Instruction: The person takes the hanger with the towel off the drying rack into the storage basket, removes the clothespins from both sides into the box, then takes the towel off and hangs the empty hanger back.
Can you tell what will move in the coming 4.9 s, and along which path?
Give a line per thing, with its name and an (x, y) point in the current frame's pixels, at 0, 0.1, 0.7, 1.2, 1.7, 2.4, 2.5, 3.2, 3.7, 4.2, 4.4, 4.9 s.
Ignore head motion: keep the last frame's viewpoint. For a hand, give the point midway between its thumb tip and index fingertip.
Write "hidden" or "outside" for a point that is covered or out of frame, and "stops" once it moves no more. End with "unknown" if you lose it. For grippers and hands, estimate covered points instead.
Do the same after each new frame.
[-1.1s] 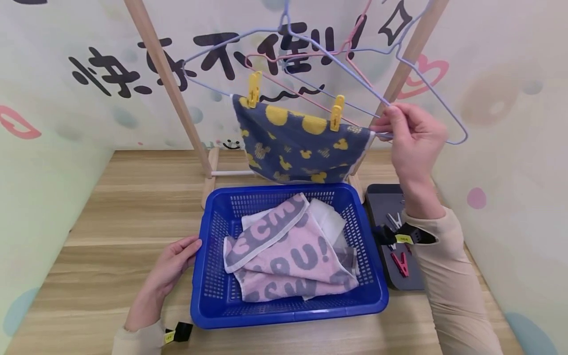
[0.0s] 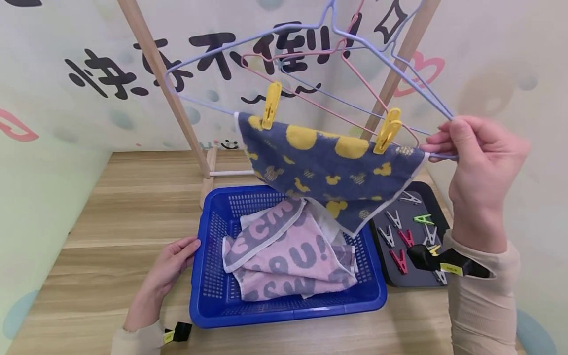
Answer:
light blue wire hanger: (324, 84) (315, 94) (286, 170) (279, 195) (280, 202) (275, 213) stops
blue towel with yellow mouse pattern: (327, 176) (321, 180) (304, 213) (300, 226) (300, 230) stops
yellow clothespin: (388, 131) (384, 140) (351, 196) (335, 215) (332, 221) (328, 230) (329, 230) (328, 230) (328, 230) (328, 229) (329, 227) (348, 206)
yellow clothespin: (271, 106) (264, 117) (254, 190) (254, 213) (255, 219) (252, 233) stops
left hand: (204, 240) (204, 240) (205, 240) (203, 237) (190, 230) (188, 224) (189, 224) (185, 227) stops
right hand: (443, 122) (439, 129) (389, 181) (367, 204) (360, 212) (357, 217) (356, 217) (357, 210) (330, 217) (326, 218) (328, 215) (351, 195)

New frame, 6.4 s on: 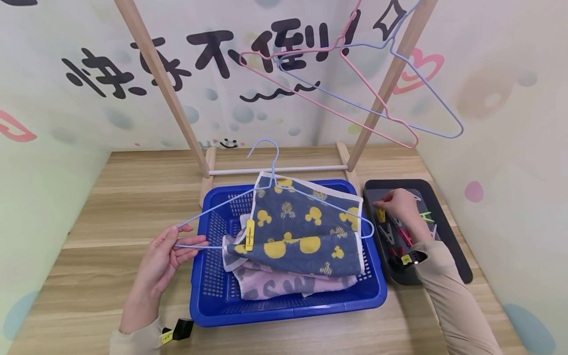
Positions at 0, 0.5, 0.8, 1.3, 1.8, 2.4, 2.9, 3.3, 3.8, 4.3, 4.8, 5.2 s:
right hand: (377, 204) (376, 207) (376, 209) (378, 210) (378, 200) (348, 189) (290, 200) (260, 215) (250, 224) (250, 229) (252, 227) (254, 222)

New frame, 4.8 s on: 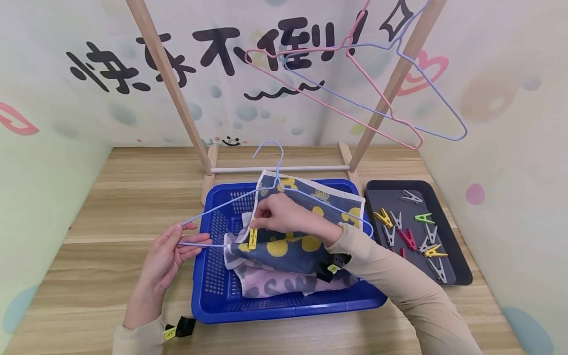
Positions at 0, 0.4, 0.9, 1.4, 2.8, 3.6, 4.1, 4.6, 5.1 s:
yellow clothespin: (254, 236) (255, 230) (292, 205) (345, 190) (409, 214) stops
right hand: (254, 226) (257, 221) (290, 205) (347, 187) (407, 208) (402, 210) (399, 197) (375, 222) (357, 235)

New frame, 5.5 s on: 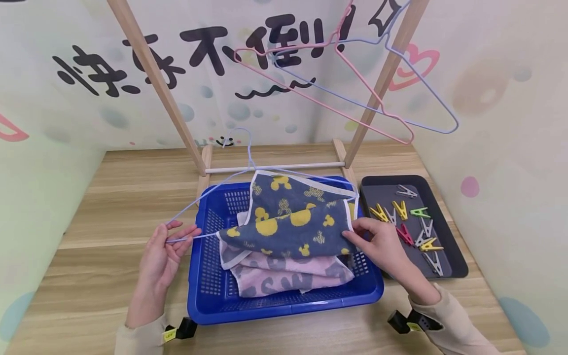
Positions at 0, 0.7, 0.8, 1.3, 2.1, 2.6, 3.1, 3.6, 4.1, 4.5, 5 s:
light blue wire hanger: (255, 196) (228, 182) (222, 180) (200, 184) (161, 183) (161, 182) (201, 188) (238, 203) (252, 213) (256, 217) (265, 200)
blue towel with yellow mouse pattern: (289, 219) (284, 220) (282, 219) (275, 219) (258, 222) (273, 237) stops
left hand: (171, 222) (143, 220) (136, 220) (110, 228) (78, 236) (79, 237) (107, 228) (142, 222) (155, 222) (162, 221) (170, 222)
right hand: (346, 234) (351, 263) (353, 265) (354, 267) (353, 265) (359, 265) (345, 252) (344, 208) (338, 212) (337, 219) (353, 202)

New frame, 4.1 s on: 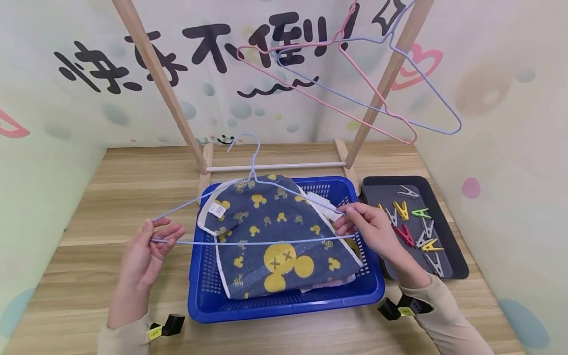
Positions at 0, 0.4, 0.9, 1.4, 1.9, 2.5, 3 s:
light blue wire hanger: (254, 212) (258, 217) (267, 200) (292, 137) (278, 73) (260, 68) (258, 86)
left hand: (157, 221) (164, 220) (171, 220) (186, 233) (196, 238) (199, 242) (200, 241)
right hand: (340, 212) (339, 219) (355, 203) (387, 161) (374, 104) (349, 93) (337, 111)

